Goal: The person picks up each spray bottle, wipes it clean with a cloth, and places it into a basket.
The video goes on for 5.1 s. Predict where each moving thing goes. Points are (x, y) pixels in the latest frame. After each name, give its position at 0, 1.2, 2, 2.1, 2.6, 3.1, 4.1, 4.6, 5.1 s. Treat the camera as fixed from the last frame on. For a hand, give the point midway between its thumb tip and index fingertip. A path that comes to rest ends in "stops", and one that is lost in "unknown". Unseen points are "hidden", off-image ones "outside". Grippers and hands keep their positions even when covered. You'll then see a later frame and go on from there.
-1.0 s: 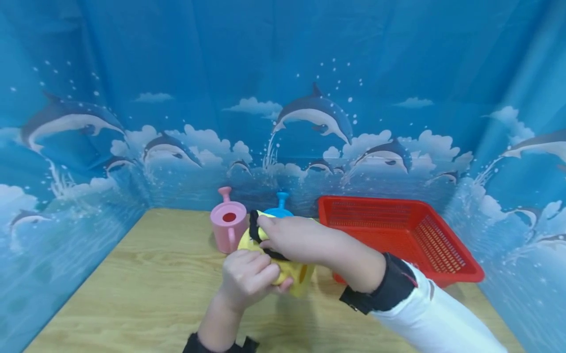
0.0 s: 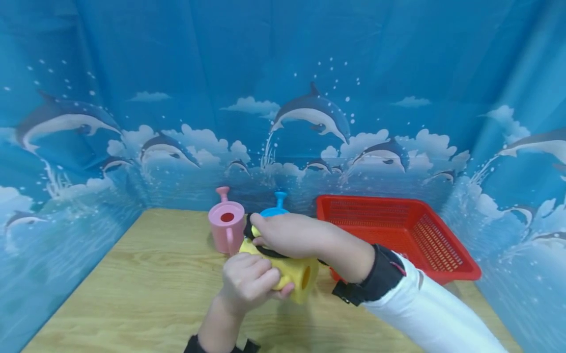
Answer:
yellow watering can: (283, 267) (272, 263) (273, 264) (271, 263) (275, 264) (283, 272) (272, 265) (283, 275) (274, 270)
yellow cloth with black trim: (255, 232) (270, 239) (259, 233) (265, 234) (300, 254) (286, 248) (330, 258) (306, 250) (317, 254)
left hand: (277, 283) (272, 280) (266, 281) (264, 280) (272, 282) (275, 289) (261, 281) (272, 291) (260, 284)
right hand: (254, 244) (272, 252) (259, 245) (265, 246) (281, 245) (261, 239) (296, 241) (272, 236) (278, 237)

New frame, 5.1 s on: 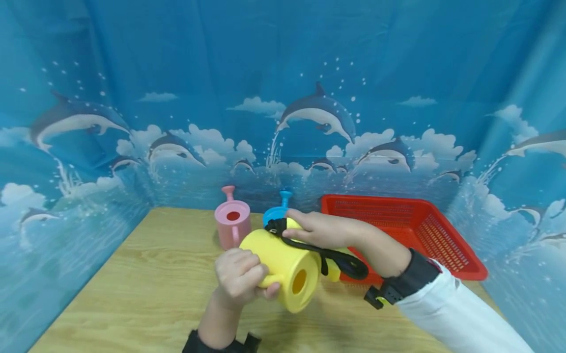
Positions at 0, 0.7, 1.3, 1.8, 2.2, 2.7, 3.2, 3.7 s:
yellow watering can: (281, 267) (281, 265) (288, 272) (282, 267) (280, 267) (287, 275) (269, 266) (272, 266)
yellow cloth with black trim: (323, 252) (339, 259) (318, 251) (343, 263) (345, 264) (330, 259) (340, 270) (352, 277)
left hand: (267, 280) (265, 278) (272, 286) (265, 280) (263, 281) (265, 288) (243, 278) (247, 275)
right hand: (284, 235) (300, 239) (284, 235) (300, 240) (302, 232) (286, 228) (300, 253) (317, 263)

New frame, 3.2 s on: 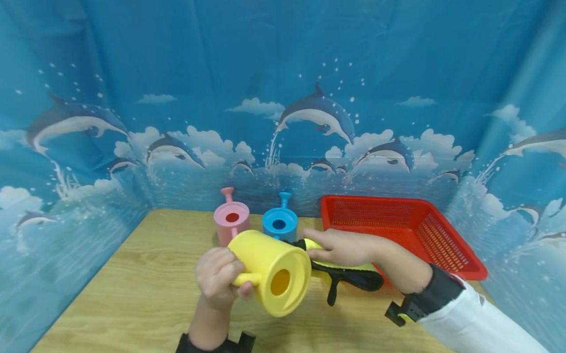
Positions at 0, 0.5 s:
yellow cloth with black trim: (341, 271) (352, 278)
right hand: (300, 254) (317, 264)

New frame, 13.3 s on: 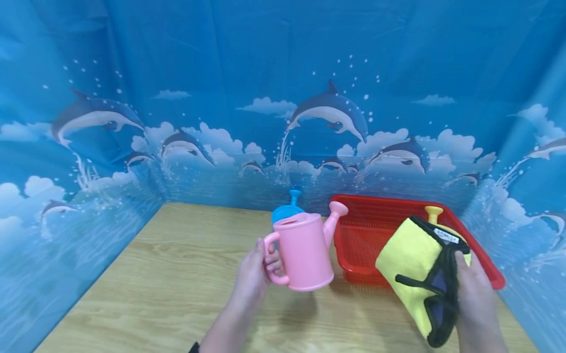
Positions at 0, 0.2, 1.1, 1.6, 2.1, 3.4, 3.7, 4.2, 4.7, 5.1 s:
yellow cloth with black trim: hidden hidden (361, 274) (357, 267) (351, 269) (338, 250) (339, 259) (344, 282) (343, 279) (337, 245)
pink watering can: (303, 251) (309, 254) (328, 267) (321, 267) (317, 251) (305, 270) (303, 249) (310, 248) (309, 245) (307, 268)
left hand: (265, 244) (272, 246) (297, 254) (303, 259) (299, 257) (287, 254) (282, 253) (275, 250) (274, 250) (283, 252)

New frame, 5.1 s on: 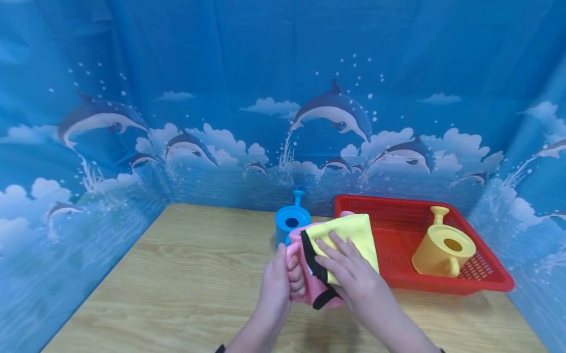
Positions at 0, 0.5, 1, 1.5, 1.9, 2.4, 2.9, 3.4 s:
yellow cloth with black trim: (341, 246) (339, 256) (341, 276) (342, 250) (341, 253) (340, 274) (338, 254) (335, 244)
pink watering can: (310, 270) (307, 255) (309, 248) (310, 266) (308, 263) (307, 249) (309, 257) (306, 259)
left hand: (287, 253) (280, 251) (273, 248) (285, 253) (281, 251) (271, 247) stops
right hand: (317, 272) (318, 282) (320, 309) (320, 273) (319, 276) (323, 304) (322, 277) (320, 265)

